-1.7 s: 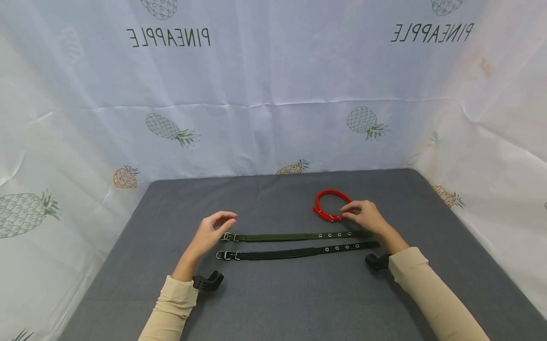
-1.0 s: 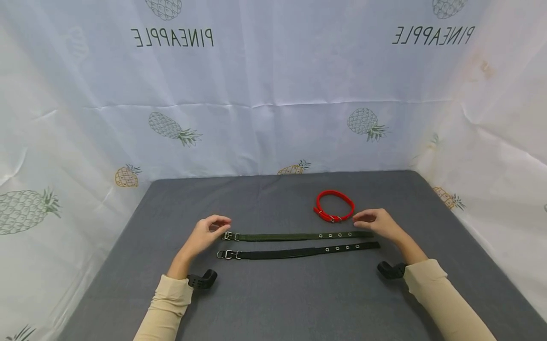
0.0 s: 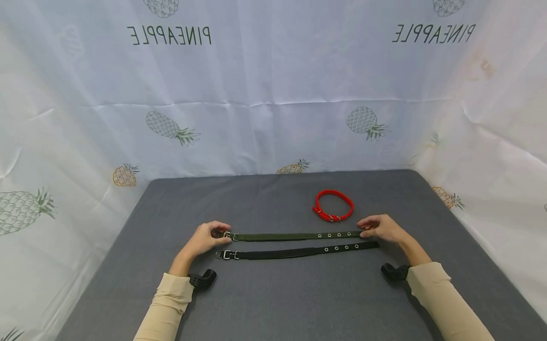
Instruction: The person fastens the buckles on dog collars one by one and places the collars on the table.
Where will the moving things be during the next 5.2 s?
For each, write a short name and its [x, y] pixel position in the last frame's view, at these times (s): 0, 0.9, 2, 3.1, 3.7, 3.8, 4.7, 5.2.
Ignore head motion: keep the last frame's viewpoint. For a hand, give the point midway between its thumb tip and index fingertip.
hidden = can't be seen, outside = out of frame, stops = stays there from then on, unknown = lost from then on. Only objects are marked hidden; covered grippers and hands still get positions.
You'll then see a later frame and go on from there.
olive green dog collar: [293, 237] [292, 233] [293, 220] [292, 206] [293, 214] [292, 216] [290, 231] [290, 232]
left hand: [228, 236] [229, 237] [223, 223] [230, 211] [239, 203] [242, 203] [262, 203] [276, 205]
right hand: [361, 234] [358, 235] [362, 220] [360, 204] [348, 198] [344, 196] [316, 200] [308, 202]

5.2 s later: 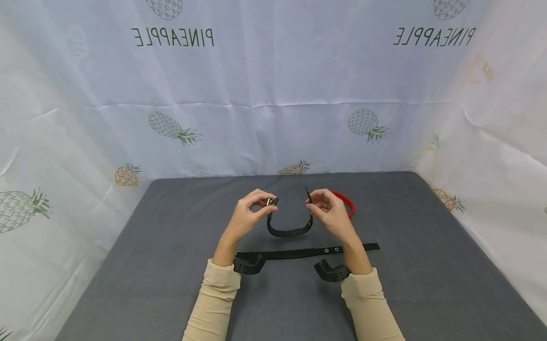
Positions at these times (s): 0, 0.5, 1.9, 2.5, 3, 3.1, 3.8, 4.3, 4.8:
left hand: [276, 206] [278, 201] [281, 209] [284, 212] [286, 214] [287, 214] [291, 215] [288, 207] [286, 207]
right hand: [308, 203] [304, 206] [305, 210] [300, 214] [297, 216] [296, 216] [291, 207] [295, 208] [290, 209]

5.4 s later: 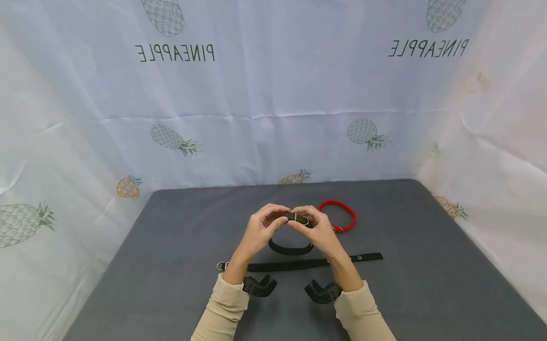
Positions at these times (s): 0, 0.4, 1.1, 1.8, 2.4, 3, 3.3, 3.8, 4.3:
left hand: [288, 217] [286, 215] [279, 209] [268, 202] [288, 215] [289, 220] stops

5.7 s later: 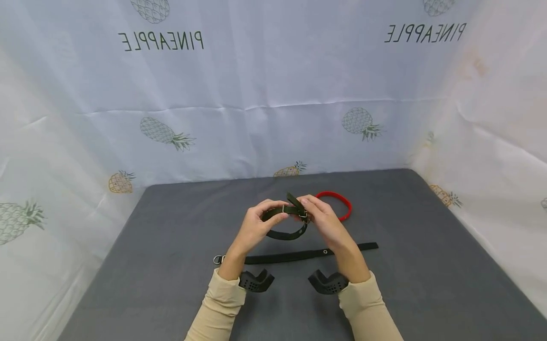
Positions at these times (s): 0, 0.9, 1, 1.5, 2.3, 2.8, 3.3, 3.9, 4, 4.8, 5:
left hand: [289, 213] [287, 213] [287, 213] [287, 215] [285, 215] [283, 216] [281, 214] [271, 209] [270, 208] [267, 209] [263, 208]
right hand: [296, 203] [297, 212] [297, 212] [297, 215] [295, 218] [296, 220] [297, 219] [299, 213] [299, 215] [299, 220] [299, 219]

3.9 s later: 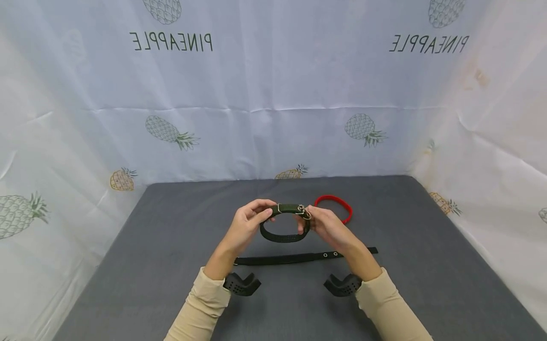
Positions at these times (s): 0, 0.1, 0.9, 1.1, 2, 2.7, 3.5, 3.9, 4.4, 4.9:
olive green dog collar: [284, 239] [284, 239] [282, 240] [282, 238] [282, 227] [276, 206] [277, 196] stops
left hand: [274, 210] [273, 210] [269, 210] [266, 209] [243, 217] [233, 229] stops
right hand: [301, 215] [302, 217] [301, 222] [301, 222] [296, 219] [286, 219] [280, 218] [278, 219] stops

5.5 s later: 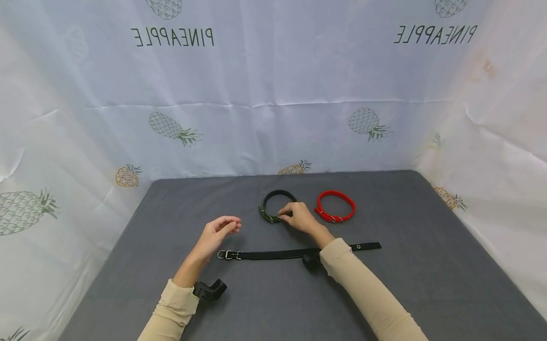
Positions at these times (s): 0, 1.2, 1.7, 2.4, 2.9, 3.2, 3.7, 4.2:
black dog collar: [298, 254] [298, 254] [298, 254] [298, 253] [298, 250] [297, 244] [298, 235] [298, 224]
left hand: [237, 224] [225, 232] [227, 245] [233, 257] [233, 256] [232, 249] [229, 239] [227, 230]
right hand: [279, 218] [343, 230] [364, 243] [366, 250] [367, 247] [368, 243] [368, 235] [371, 224]

